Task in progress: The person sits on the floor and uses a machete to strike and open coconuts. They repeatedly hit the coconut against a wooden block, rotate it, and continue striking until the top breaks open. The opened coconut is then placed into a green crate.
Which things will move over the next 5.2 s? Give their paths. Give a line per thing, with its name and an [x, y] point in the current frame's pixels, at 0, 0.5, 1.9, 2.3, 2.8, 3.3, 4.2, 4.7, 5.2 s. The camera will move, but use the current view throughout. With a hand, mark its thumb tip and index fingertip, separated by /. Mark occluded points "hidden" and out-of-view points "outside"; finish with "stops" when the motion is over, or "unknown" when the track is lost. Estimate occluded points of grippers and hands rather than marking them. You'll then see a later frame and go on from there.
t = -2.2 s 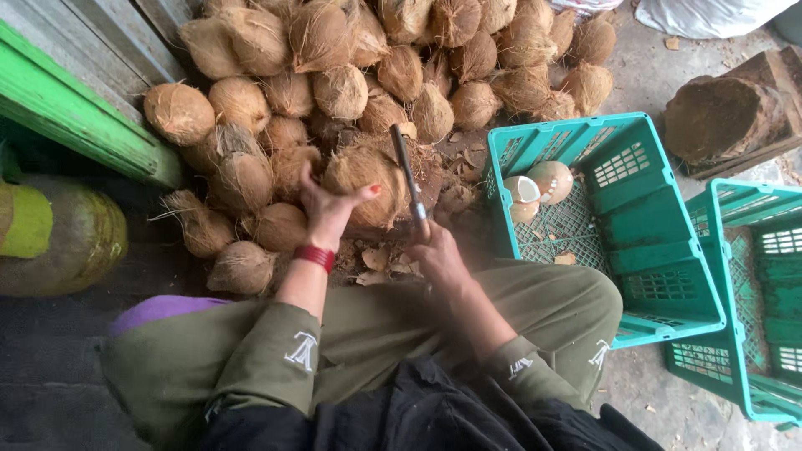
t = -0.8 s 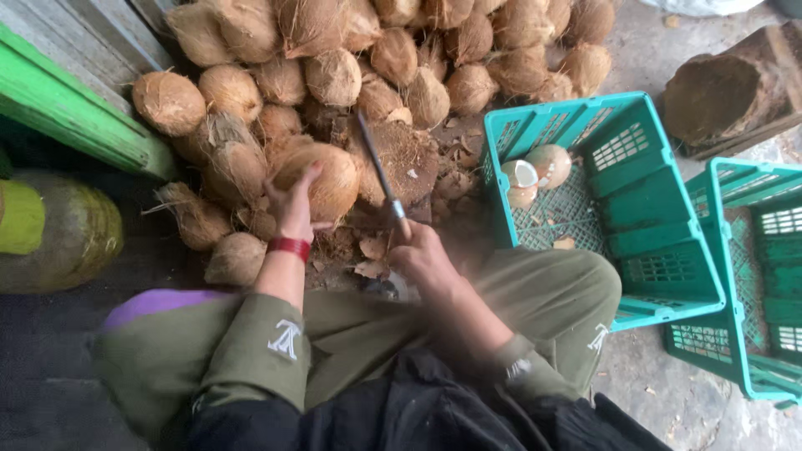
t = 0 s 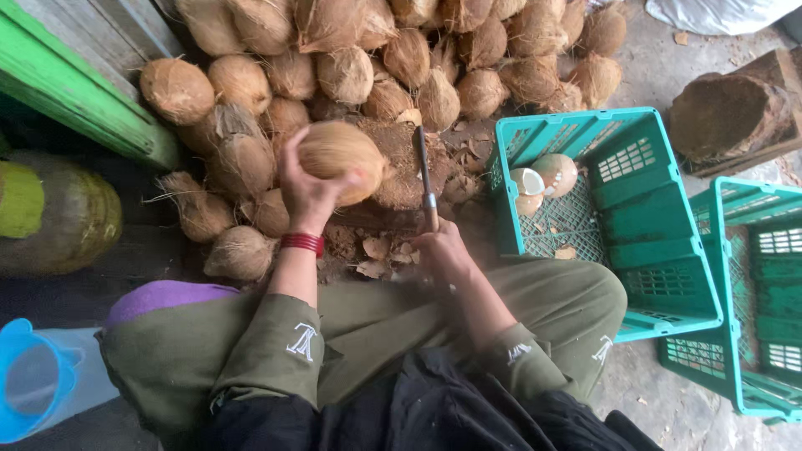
brown coconut: [338, 163] [344, 170] [361, 167] [359, 164] [361, 163] [363, 160] [370, 166] [367, 166] [358, 162]
machete with wooden handle: [426, 183] [398, 184] [408, 178] [414, 175] [398, 175] [387, 180] [408, 176] [410, 179] [404, 183]
left hand: [359, 177]/[309, 137] [354, 190]/[311, 135] [388, 199]/[334, 116] [386, 198]/[341, 124] [386, 197]/[352, 125] [391, 193]/[353, 123] [390, 198]/[370, 126] [386, 198]/[369, 127] [377, 193]/[357, 131]
right hand: [415, 239]/[421, 235] [399, 244]/[402, 242] [405, 245]/[414, 238] [405, 245]/[408, 232] [400, 251]/[404, 238] [407, 242]/[407, 233] [400, 241]/[400, 230] [398, 247]/[408, 240] [398, 246]/[400, 242]

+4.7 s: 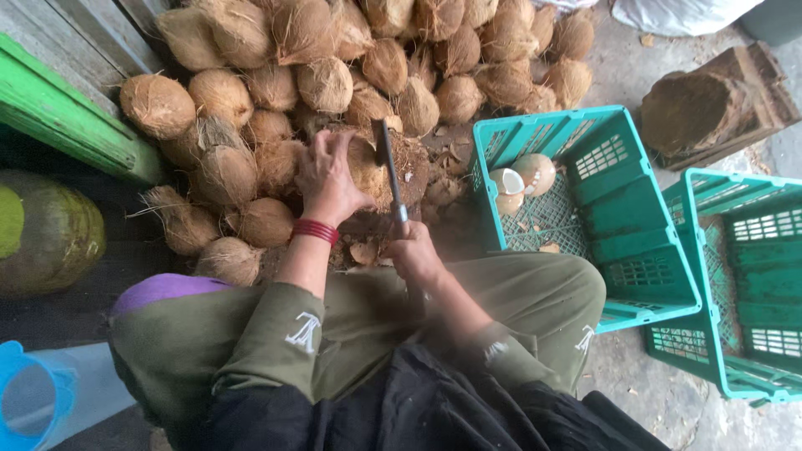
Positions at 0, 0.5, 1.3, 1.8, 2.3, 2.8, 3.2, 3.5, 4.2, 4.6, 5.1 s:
brown coconut: [351, 172] [342, 168] [344, 167] [344, 168] [343, 168] [333, 168] [334, 172] [326, 177] [339, 176] [332, 176] [346, 174]
machete with wooden handle: [393, 182] [388, 187] [384, 180] [379, 181] [380, 183] [372, 187] [390, 172] [387, 191] [403, 168] [383, 197] [403, 163]
left hand: [370, 202]/[350, 133] [362, 198]/[339, 137] [366, 197]/[342, 132] [367, 196]/[344, 134] [364, 194]/[341, 136] [355, 196]/[327, 138] [356, 196]/[329, 140] [352, 195]/[320, 141] [360, 201]/[338, 141] [355, 204]/[327, 140] [366, 197]/[333, 139]

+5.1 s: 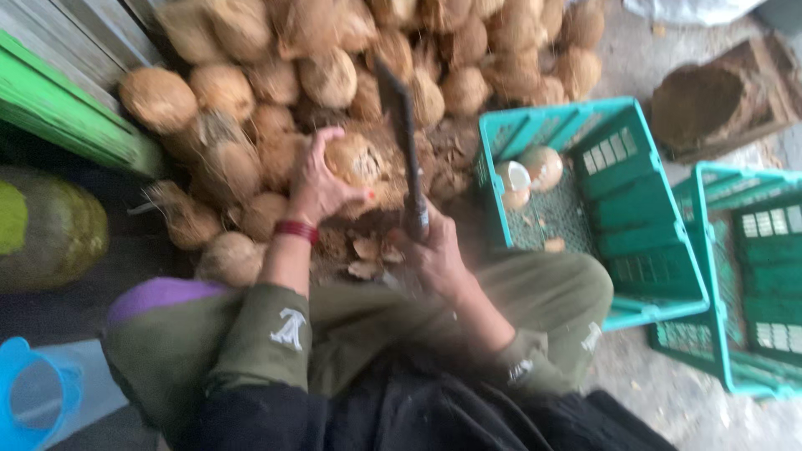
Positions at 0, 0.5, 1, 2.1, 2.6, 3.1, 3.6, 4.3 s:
brown coconut: [350, 168] [353, 168] [350, 169] [348, 170] [340, 168] [328, 172] [349, 172] [360, 168]
machete with wooden handle: [407, 157] [400, 164] [386, 176] [405, 192] [408, 166] [412, 151] [413, 186] [423, 172]
left hand: [369, 191]/[336, 132] [372, 190]/[344, 132] [376, 195]/[346, 129] [369, 197]/[342, 134] [360, 197]/[328, 136] [349, 190]/[309, 133] [374, 199]/[337, 131] [384, 196]/[353, 132]
right hand: [396, 236]/[407, 231] [401, 245]/[407, 235] [396, 245]/[400, 234] [405, 245]/[410, 238] [389, 238]/[397, 234] [399, 228]/[410, 222] [398, 241]/[400, 225] [415, 247]/[417, 238]

